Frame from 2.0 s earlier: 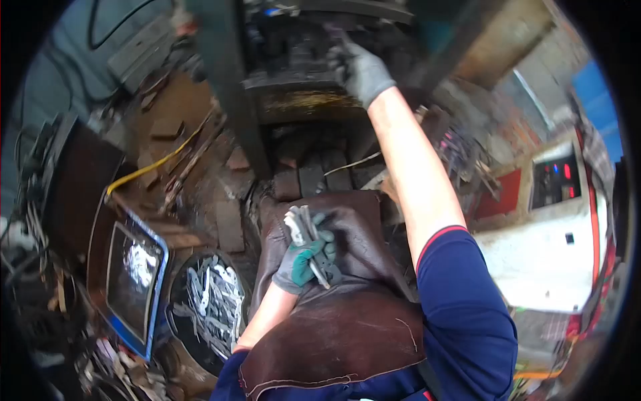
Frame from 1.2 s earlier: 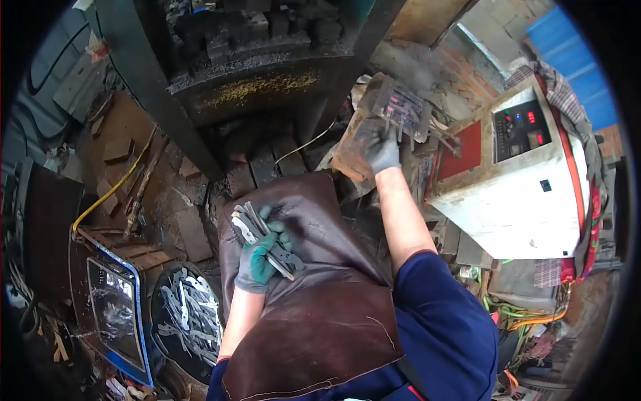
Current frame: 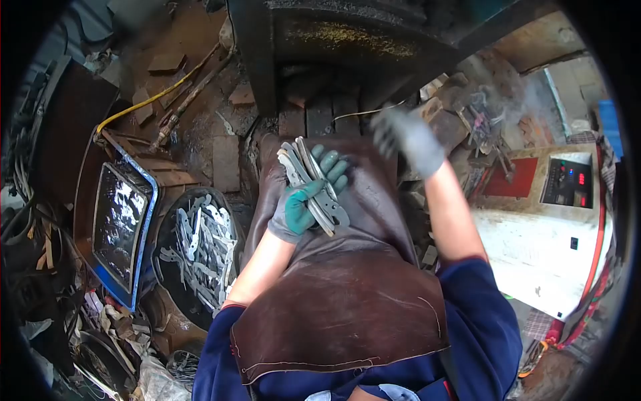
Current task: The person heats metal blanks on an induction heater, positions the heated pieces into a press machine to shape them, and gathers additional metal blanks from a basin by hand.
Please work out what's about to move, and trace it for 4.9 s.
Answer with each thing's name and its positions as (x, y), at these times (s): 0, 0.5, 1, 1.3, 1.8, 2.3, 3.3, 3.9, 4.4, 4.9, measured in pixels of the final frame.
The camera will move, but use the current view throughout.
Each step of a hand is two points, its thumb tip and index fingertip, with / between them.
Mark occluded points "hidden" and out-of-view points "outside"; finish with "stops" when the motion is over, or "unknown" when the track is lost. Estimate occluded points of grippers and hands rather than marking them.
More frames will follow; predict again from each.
bunch of flat metal blanks: (311, 186) (321, 196) (326, 190) (341, 196) (340, 192) (338, 192) (326, 197) (336, 192) (337, 192) (330, 190)
flat metal blank: hidden hidden hidden hidden outside outside (213, 30) hidden hidden hidden
flat metal blank: (479, 135) (479, 135) (479, 135) (479, 135) (479, 135) (479, 135) (479, 135) (478, 126) (450, 48) outside
flat metal blank: hidden hidden hidden hidden (459, 147) (467, 121) hidden (470, 117) stops
left hand: (322, 182)/(321, 148) (329, 187)/(343, 173) (334, 184)/(339, 174) (352, 195)/(358, 188) (348, 185)/(354, 177) (343, 184)/(352, 170) (343, 191)/(352, 178) (348, 187)/(352, 172) (348, 189)/(354, 174) (340, 184)/(347, 171)
right hand: (387, 106)/(377, 127) (312, 156)/(323, 154) (405, 146)/(403, 156) (357, 177)/(363, 178) (466, 171)/(457, 170) (459, 135)/(456, 131) (256, 72)/(256, 63) (468, 140)/(460, 139) (459, 92)/(445, 85) outside

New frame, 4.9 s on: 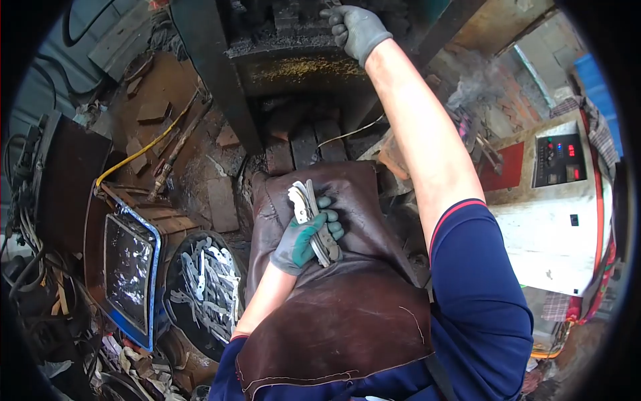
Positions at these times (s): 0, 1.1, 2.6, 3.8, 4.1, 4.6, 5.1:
flat metal blank: (462, 136) (462, 136) (462, 136) (330, 5) hidden hidden hidden
flat metal blank: hidden (452, 146) hidden hidden hidden hidden (453, 130)
flat metal blank: hidden hidden hidden (319, 204) (320, 209) (329, 198) (459, 142)
left hand: (322, 215)/(328, 201) (326, 216)/(331, 208) (316, 222)/(330, 216) (322, 220)/(326, 202) stops
right hand: (332, 10)/(328, 14) (454, 179)/(449, 168) (305, 140)/(298, 141) (334, 9)/(330, 14) (354, 52)/(338, 64) (354, 222)/(351, 227) (458, 151)/(447, 151)

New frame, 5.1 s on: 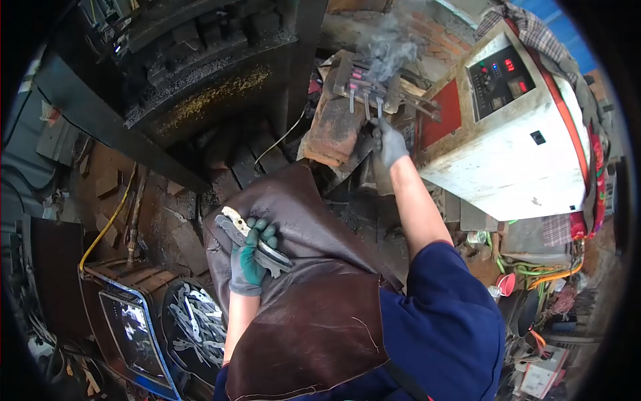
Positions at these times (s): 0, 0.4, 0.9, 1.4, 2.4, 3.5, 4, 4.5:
flat metal blank: hidden (188, 39) (152, 93) hidden hidden hidden hidden hidden
flat metal blank: (353, 92) (353, 92) (353, 92) (353, 92) (186, 43) hidden hidden (184, 42)
flat metal blank: (243, 228) (247, 225) (246, 226) (247, 225) (247, 226) (335, 132) (352, 96) hidden
right hand: (382, 117)/(371, 121) (320, 91)/(310, 110) (182, 117)/(170, 118) (333, 117)/(328, 122) (193, 38)/(190, 49) (347, 161)/(336, 165) (352, 107)/(346, 111) (199, 47)/(192, 49)

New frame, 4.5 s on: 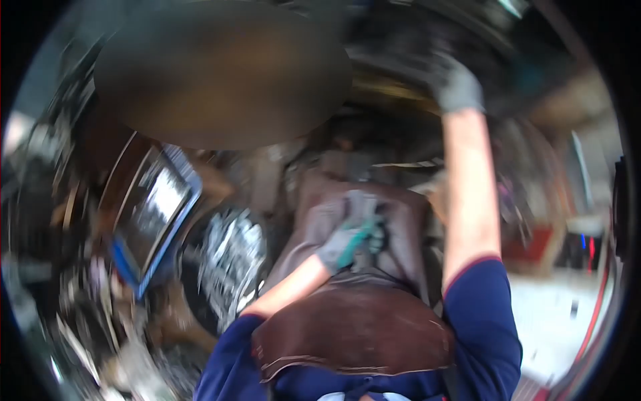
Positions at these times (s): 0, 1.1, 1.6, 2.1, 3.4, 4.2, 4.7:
flat metal blank: hidden (498, 202) (445, 50) hidden hidden (341, 59) hidden
right hand: (446, 60)/(440, 56) (486, 216)/(482, 214) (448, 58)/(440, 58) (436, 127)/(420, 139) (494, 207)/(487, 206) (354, 101)/(345, 98) (483, 218)/(477, 216)

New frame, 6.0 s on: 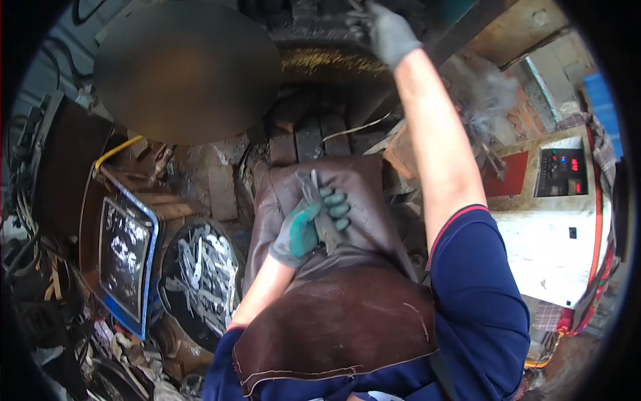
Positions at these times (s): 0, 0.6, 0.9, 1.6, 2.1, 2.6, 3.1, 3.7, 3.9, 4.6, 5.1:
flat metal blank: (355, 6) hidden hidden outside (165, 91) hidden hidden hidden hidden hidden hidden
flat metal blank: (452, 120) (452, 120) (452, 120) (452, 120) (452, 121) (451, 123) (392, 28) hidden hidden hidden hidden
flat metal blank: hidden (330, 199) (460, 160) (469, 143) stops
flat metal blank: hidden hidden hidden hidden hidden hidden hidden (316, 196) (322, 201) (441, 151) (448, 124)
right hand: outside/(360, 8) (358, 226)/(356, 234) (451, 182)/(441, 178) (410, 58)/(394, 68) (214, 105)/(214, 90) (445, 126)/(440, 128) (408, 63)/(393, 60) (370, 9)/(355, 15) (347, 131)/(345, 146) (433, 179)/(425, 181) (445, 128)/(432, 132)

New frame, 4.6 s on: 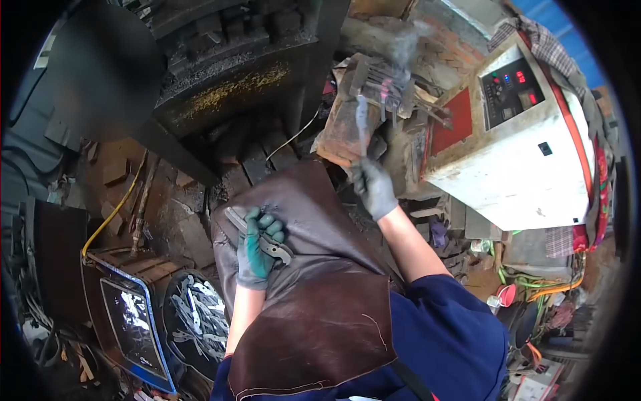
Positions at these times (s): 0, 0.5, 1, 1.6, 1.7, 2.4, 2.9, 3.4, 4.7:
flat metal blank: (384, 99) (384, 99) (384, 99) (384, 99) (381, 99) (224, 34) (208, 36) hidden hidden
flat metal blank: (362, 128) (365, 98) stops
flat metal blank: hidden hidden hidden hidden hidden hidden hidden (270, 228) (379, 103)
right hand: (363, 159)/(356, 165) (363, 103)/(352, 113) (211, 53)/(199, 54) (371, 116)/(364, 117) (380, 110)/(374, 113) (233, 40)/(225, 45) (218, 35)/(213, 42) (227, 144)/(234, 153) (365, 105)/(358, 114)

